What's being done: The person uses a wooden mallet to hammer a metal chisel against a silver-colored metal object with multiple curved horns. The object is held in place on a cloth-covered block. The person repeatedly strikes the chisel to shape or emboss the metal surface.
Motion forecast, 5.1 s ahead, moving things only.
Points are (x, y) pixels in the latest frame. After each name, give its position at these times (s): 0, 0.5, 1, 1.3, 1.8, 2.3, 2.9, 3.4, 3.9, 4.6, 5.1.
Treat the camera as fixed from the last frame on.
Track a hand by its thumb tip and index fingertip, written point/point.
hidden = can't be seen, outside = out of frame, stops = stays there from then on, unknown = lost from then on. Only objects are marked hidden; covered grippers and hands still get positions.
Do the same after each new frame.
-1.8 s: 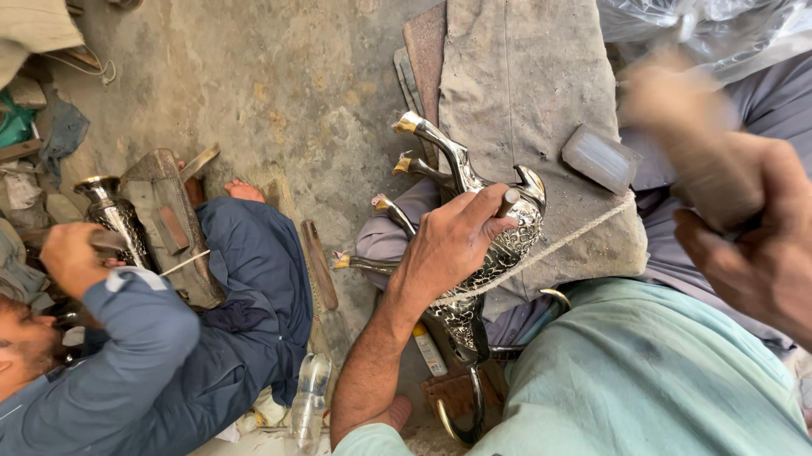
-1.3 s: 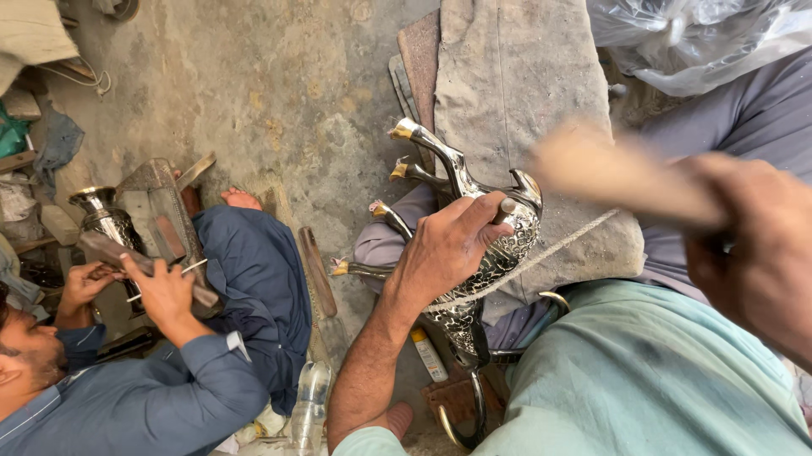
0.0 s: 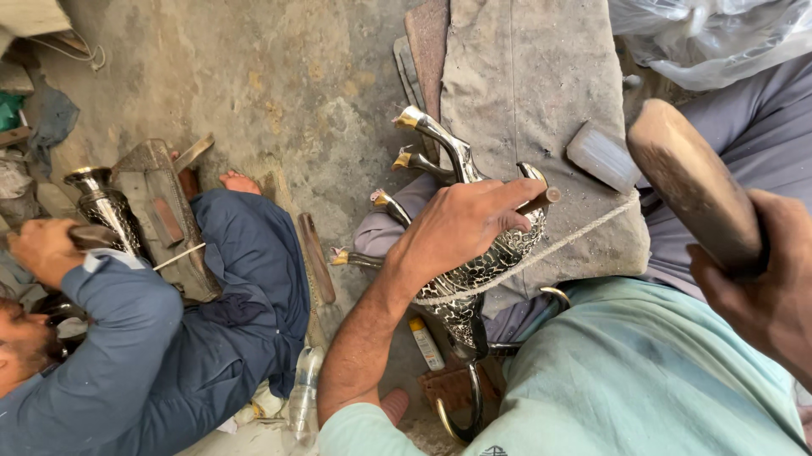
flat wooden mallet: (700, 187) (765, 217) (669, 195) (753, 161) (571, 86) (401, 175) (385, 180) (387, 205) (416, 189) (434, 177) (439, 178)
small metal chisel: (535, 203) (544, 214) (516, 205) (397, 208) (443, 214) (446, 224) (444, 225) hidden hidden hidden hidden
left hand: (510, 216)/(536, 183) (506, 215)/(546, 197) (496, 222)/(504, 196) (422, 210)/(401, 195) (463, 216)/(442, 204) (454, 216)/(449, 216) (460, 217)/(453, 217) (463, 215)/(458, 213) (470, 209)/(469, 211) (455, 216)/(452, 207) (470, 221)/(467, 214)
right hand: (693, 251)/(738, 200) (683, 256)/(699, 226) (679, 236)/(706, 197) (708, 214)/(772, 187) (605, 167)/(602, 93) (420, 154)/(398, 124) (425, 145)/(371, 133) (430, 161)/(392, 145) (457, 147)/(422, 129) (476, 138)/(438, 123) (476, 141)/(436, 130)

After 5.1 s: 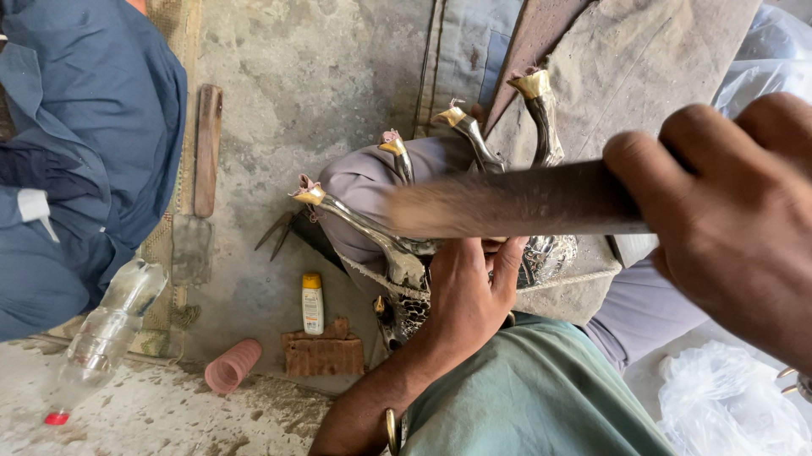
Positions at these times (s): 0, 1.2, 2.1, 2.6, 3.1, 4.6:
flat wooden mallet: (558, 199) (763, 217) (674, 218) (714, 236) (642, 169) (705, 171)
small metal chisel: hidden (468, 235) (439, 211) (572, 180) (569, 185) (543, 208)
left hand: (520, 244)/(506, 229) (495, 233)/(473, 227) (466, 222)/(441, 194) (585, 218)/(569, 180) (574, 218)/(559, 181) (554, 227)/(546, 187)
right hand: (641, 194)/(615, 155) (698, 282)/(735, 254) (673, 274)/(709, 245) (670, 277)/(702, 260) (714, 197)/(715, 177) (671, 255)/(682, 245)

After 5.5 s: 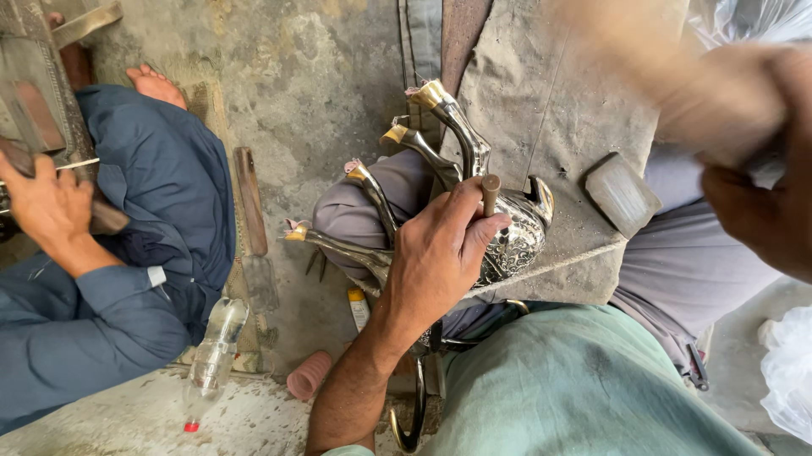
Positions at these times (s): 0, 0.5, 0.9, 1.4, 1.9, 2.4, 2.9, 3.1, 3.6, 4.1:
flat wooden mallet: (685, 82) (652, 112) (734, 94) (646, 148) (652, 134) (616, 182) (661, 174) (627, 180) (588, 192) (589, 181)
small metal chisel: (490, 199) (491, 202) (490, 202) (495, 205) (490, 217) (485, 228) (485, 236) (479, 239) (478, 243) (476, 236)
left hand: (506, 217)/(491, 184) (507, 221)/(489, 190) (507, 221)/(493, 186) (509, 223)/(493, 195) (507, 232)/(489, 207) (502, 241)/(483, 222) (502, 245)/(489, 214) (501, 243)/(488, 218) (496, 242)/(487, 227) (494, 244)/(483, 215)
right hand: (710, 140)/(691, 56) (719, 146)/(696, 93) (744, 150)/(691, 96) (740, 175)/(698, 108) (723, 161)/(685, 110) (733, 199)/(682, 130) (738, 202)/(732, 143) (715, 203)/(709, 133) (692, 197)/(659, 134) (696, 209)/(671, 144)

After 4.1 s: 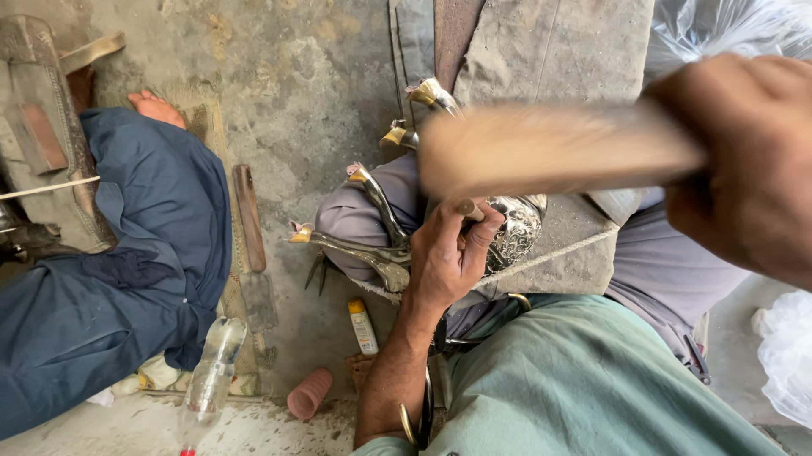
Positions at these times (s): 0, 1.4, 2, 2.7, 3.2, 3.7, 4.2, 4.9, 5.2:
flat wooden mallet: (577, 147) (597, 183) (546, 224) (583, 153) (514, 95) (526, 139) (534, 142) (528, 130) (545, 159)
small metal chisel: (475, 213) hidden hidden (455, 211) (468, 205) (467, 204) (473, 208) (470, 204) hidden
left hand: (492, 219)/(480, 192) (499, 226)/(486, 209) (493, 236)/(490, 230) (481, 213)/(458, 198) (497, 206)/(478, 202) (493, 208)/(480, 205) (495, 210)/(480, 202) stops
right hand: (677, 163)/(649, 101) (692, 189)/(665, 135) (637, 199)/(608, 140) (705, 191)/(651, 98) (656, 156)/(597, 47) (611, 103)/(545, 60) (649, 145)/(580, 62) (664, 141)/(600, 64) (662, 150)/(590, 86)

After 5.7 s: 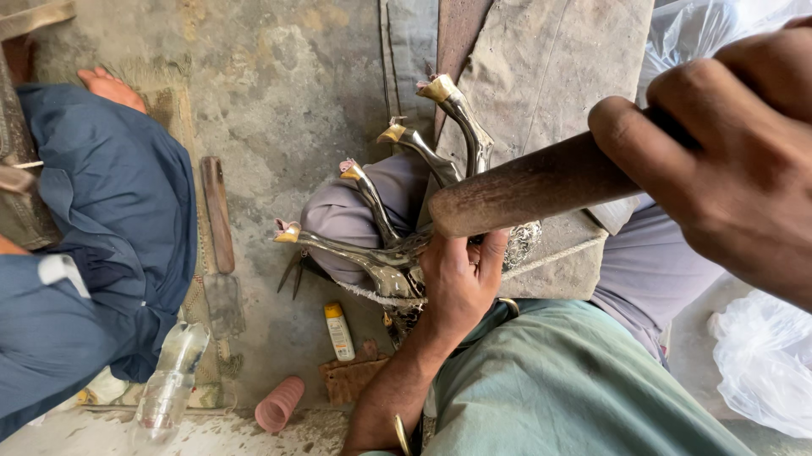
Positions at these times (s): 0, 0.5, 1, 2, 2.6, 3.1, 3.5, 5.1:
flat wooden mallet: (577, 172) (570, 196) (566, 222) (450, 386) (616, 207) (664, 88) (615, 15) (594, 77)
small metal chisel: hidden hidden (377, 244) (439, 244) (441, 177) (447, 116) (467, 127) (441, 136)
engraved silver deer figurine: (511, 251) (511, 251) (511, 251) (473, 277) (484, 252) stops
left hand: (499, 228)/(485, 221) (497, 229)/(486, 227) (410, 234)/(388, 228) (454, 268)/(449, 235) (463, 181)/(433, 157) (482, 124)/(443, 103) (494, 134)/(468, 122) (476, 144)/(455, 131)
right hand: (639, 154)/(600, 92) (633, 181)/(597, 126) (652, 237)/(650, 188) (495, 390)/(447, 365) (623, 262)/(638, 235) (662, 138)/(694, 71) (705, 32)/outside (639, 86)/(612, 27)

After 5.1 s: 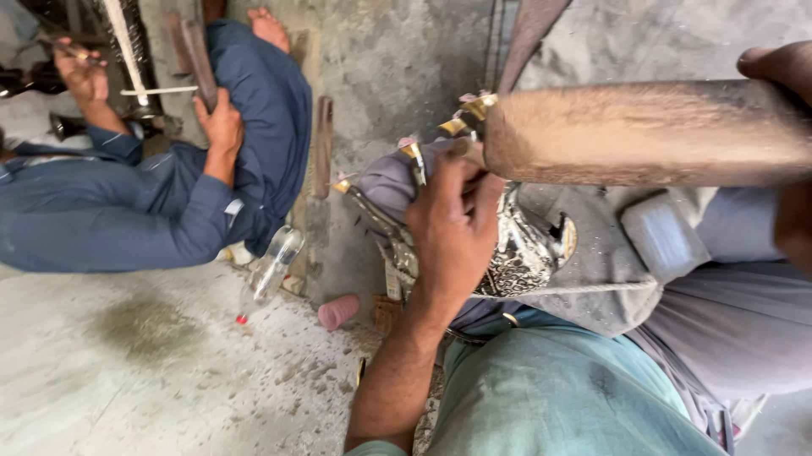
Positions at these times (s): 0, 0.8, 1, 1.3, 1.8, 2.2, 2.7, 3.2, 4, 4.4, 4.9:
flat wooden mallet: (653, 133) (645, 108) (661, 127) (671, 100) (626, 141) (617, 145) (627, 137) (601, 146) (614, 100) (658, 64) (653, 109)
small metal chisel: (472, 153) (495, 167) (492, 168) (491, 179) (496, 180) (500, 181) (505, 183) (500, 180) (492, 177) (499, 171) (499, 168)
left hand: (506, 169)/(488, 152) (519, 174)/(498, 168) (515, 179)/(495, 161) (513, 187)/(493, 178) (504, 187)/(491, 178) (510, 185)/(492, 175) (522, 188)/(499, 178) (513, 197)/(495, 183) (516, 186)/(493, 167) (523, 188)/(497, 176) (516, 190)/(495, 167)
right hand: (708, 159)/(697, 78) (704, 133)/(705, 87) (752, 141)/(729, 63) (728, 155)/(723, 53) (695, 115)/(684, 36) (715, 167)/(692, 98) (736, 152)/(690, 74) (734, 130)/(665, 62) (689, 102)/(659, 52) (686, 92)/(666, 55) (726, 94)/(695, 60)

